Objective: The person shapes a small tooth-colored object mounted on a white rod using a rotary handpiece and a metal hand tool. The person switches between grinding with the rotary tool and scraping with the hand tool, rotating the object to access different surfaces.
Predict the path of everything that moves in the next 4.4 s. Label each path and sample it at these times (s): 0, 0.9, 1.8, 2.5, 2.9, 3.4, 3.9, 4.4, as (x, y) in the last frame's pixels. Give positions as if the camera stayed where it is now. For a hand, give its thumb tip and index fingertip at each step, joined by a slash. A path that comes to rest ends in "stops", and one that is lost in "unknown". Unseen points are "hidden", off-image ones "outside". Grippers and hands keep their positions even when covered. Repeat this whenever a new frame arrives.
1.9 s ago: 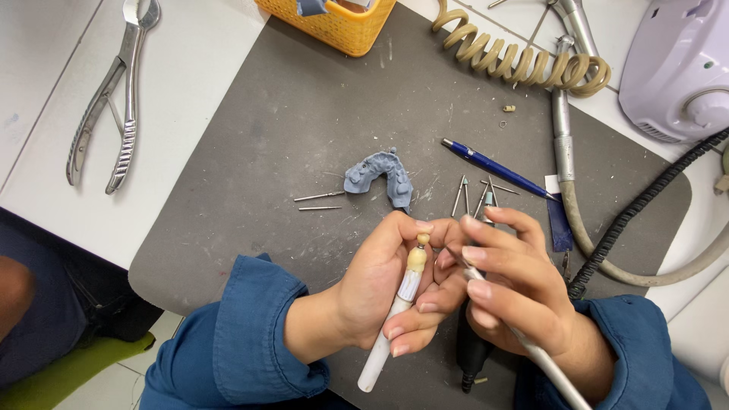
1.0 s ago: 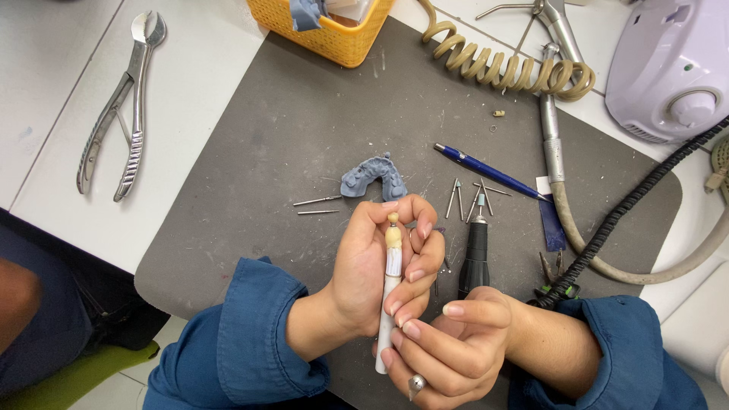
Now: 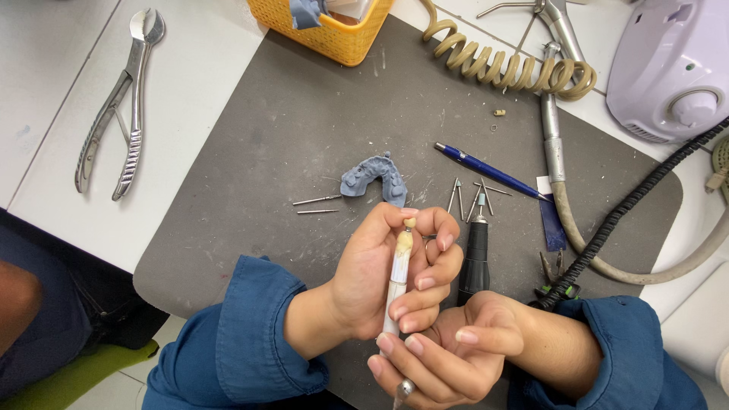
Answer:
white rod with wax tip: (396, 294) (389, 311) (390, 313) (386, 330) (385, 332) stops
small tooth-colored crown: (410, 222) (409, 236) (409, 241) (390, 264) (392, 269) stops
metal scalpel: (406, 387) (485, 326) (491, 329) (512, 310) (496, 326) (498, 332) (496, 329) (495, 326)
left hand: (413, 211)/(438, 245) (411, 221)/(425, 246) (415, 221)/(425, 244) (396, 254)/(397, 277) (395, 253)/(400, 276) (401, 258)/(406, 277) (400, 259)/(409, 271) (400, 256)/(401, 275)
right hand: (413, 358)/(376, 351) (430, 293)/(447, 284) (443, 302)/(457, 288) (476, 301)/(475, 274) (457, 321)/(459, 301) (453, 323)/(454, 305) (449, 321)/(454, 302) (450, 314)/(454, 293)

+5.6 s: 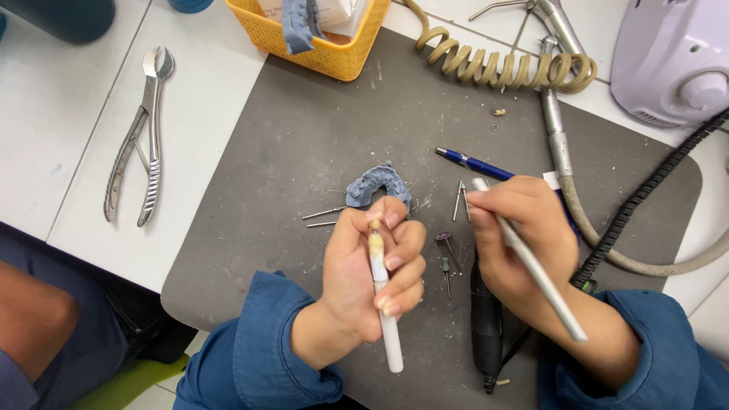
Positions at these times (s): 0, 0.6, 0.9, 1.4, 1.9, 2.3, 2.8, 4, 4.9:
white rod with wax tip: (385, 300) (387, 312) (397, 337) (394, 344) stops
small tooth-colored crown: (375, 223) (394, 233) (420, 257) (423, 270) (424, 272) (424, 274) (424, 275) stops
metal scalpel: (526, 257) (442, 234) stops
blue mechanical pencil: (487, 170) (488, 166) (626, 181) (569, 245) (562, 294) stops
left hand: (378, 211)/(388, 223) (402, 218)/(409, 236) (428, 247)/(429, 265) (435, 247)/(412, 305) (430, 252)/(414, 306) (428, 252)/(418, 307) (429, 251)/(416, 306) (429, 256)/(414, 310) (429, 257)/(407, 315)
right hand: (471, 212)/(474, 200) (511, 177)/(497, 154) (604, 189)/(609, 165) (485, 269)/(525, 231) (473, 281)/(518, 267) (468, 278)/(516, 261) (469, 278)/(516, 261) (465, 285)/(514, 264) (467, 287)/(519, 268)

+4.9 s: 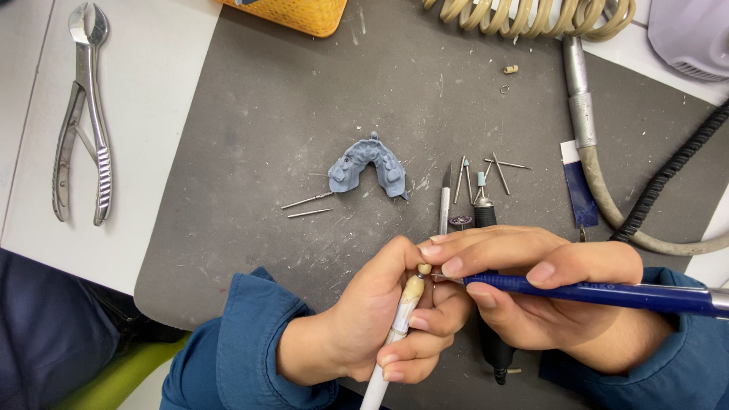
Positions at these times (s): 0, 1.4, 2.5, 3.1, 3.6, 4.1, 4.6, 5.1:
white rod with wax tip: (393, 345) (403, 334) (373, 291) (358, 251) (373, 244) (415, 235) (409, 259) (406, 271)
small tooth-colored crown: (424, 269) (426, 258) (365, 210) (346, 169) (378, 164) (400, 158) (398, 152) (397, 145)
blue mechanical pencil: (592, 293) (591, 294) (468, 279) (481, 235) (520, 170) stops
black rotary handpiece: (492, 323) (492, 323) (492, 323) (492, 323) (492, 323) (492, 323) (492, 323) (499, 282)
left hand: (431, 243)/(408, 310) (418, 237)/(452, 265) (358, 195)/(375, 208) (338, 153)/(359, 176) (372, 149)/(384, 168) (382, 148)/(407, 162) (356, 123)/(363, 119) (388, 153)/(393, 135)
right hand: (477, 282)/(541, 263) (492, 278)/(550, 256) (438, 248)/(440, 227) (458, 210)/(461, 191) (439, 265)/(449, 236) (411, 280)/(428, 281) (400, 294)/(430, 297) (474, 259)/(476, 219)

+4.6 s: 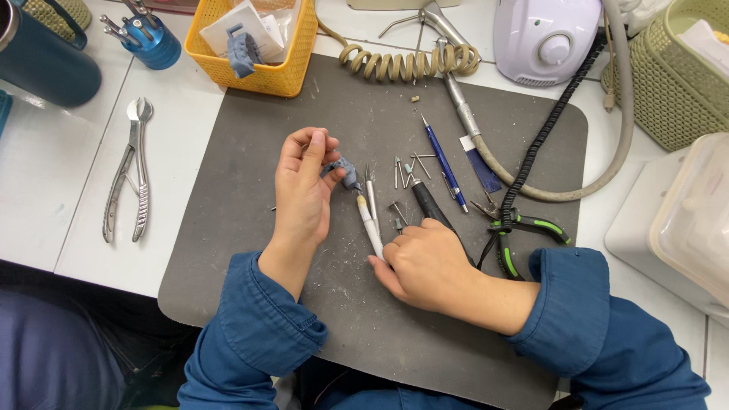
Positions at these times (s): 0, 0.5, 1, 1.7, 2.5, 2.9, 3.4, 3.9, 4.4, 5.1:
small tooth-colored crown: (348, 152) (343, 145) (342, 151) hidden hidden (407, 209) (414, 207) (413, 205) (415, 213) (402, 216)
black rotary handpiece: (436, 216) (445, 237) (431, 206) (474, 187) (453, 208) (449, 212) (458, 212) (449, 214) (453, 219) (478, 219)
left hand: (316, 137)/(321, 136) (338, 150)/(341, 139) (341, 157)/(337, 143) (343, 174)/(343, 139) (399, 206)/(375, 147) (397, 217)/(385, 158) (405, 219)/(408, 204) (404, 219)/(405, 208) (406, 222)/(410, 210) (392, 222)/(374, 188)
right hand: (371, 265)/(398, 266) (423, 227)/(418, 197) (453, 203)/(417, 182) (439, 194)/(462, 151) (400, 217)/(426, 205) (409, 221)/(430, 212) (414, 214)/(443, 210) (413, 215)/(436, 212) (415, 223)/(440, 221) (441, 269)/(451, 219)

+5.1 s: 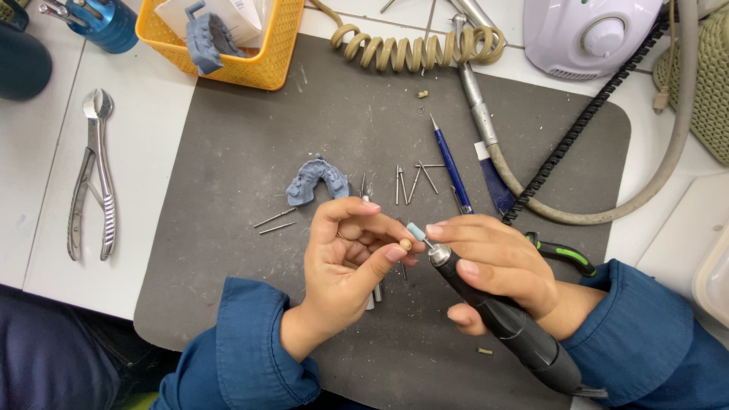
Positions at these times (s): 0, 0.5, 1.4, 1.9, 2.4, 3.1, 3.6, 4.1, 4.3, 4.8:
black rotary handpiece: (507, 319) (519, 322) (519, 326) (520, 324) (520, 324) (519, 321) (524, 316) (525, 320) stops
right hand: (449, 314)/(464, 264) (471, 300)/(475, 264) (467, 311)/(476, 275) (470, 308)/(475, 273) (470, 312)/(477, 273) (470, 305)/(479, 266) (472, 297)/(484, 257) (472, 304)/(480, 267) stops

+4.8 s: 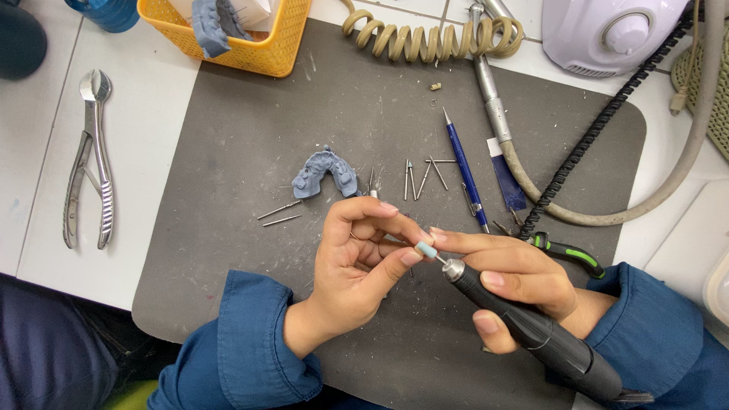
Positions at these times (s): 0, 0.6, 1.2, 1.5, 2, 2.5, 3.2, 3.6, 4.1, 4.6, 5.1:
small tooth-colored crown: (419, 252) (420, 248) (417, 251) (418, 250) (419, 250) (420, 262) (410, 226) (432, 242) (443, 255) stops
black rotary handpiece: (532, 328) (536, 325) (539, 327) (535, 330) (534, 331) (547, 298) (546, 300) (527, 302) (521, 306) stops
left hand: (411, 253)/(391, 210) (411, 252)/(391, 211) (411, 254)/(388, 213) (409, 257)/(388, 213) (411, 255)/(391, 214) (416, 274)/(389, 237) (398, 227)/(405, 217) (417, 242)/(422, 215) (427, 250)/(426, 210) stops
right hand: (478, 310)/(488, 273) (483, 306)/(492, 269) (484, 310)/(490, 273) (484, 314)/(493, 276) (480, 316)/(489, 279) (504, 273)/(513, 236) (501, 273)/(513, 238) (465, 281)/(482, 258) (449, 274)/(477, 265) (460, 266)/(476, 263) (451, 268)/(479, 261)

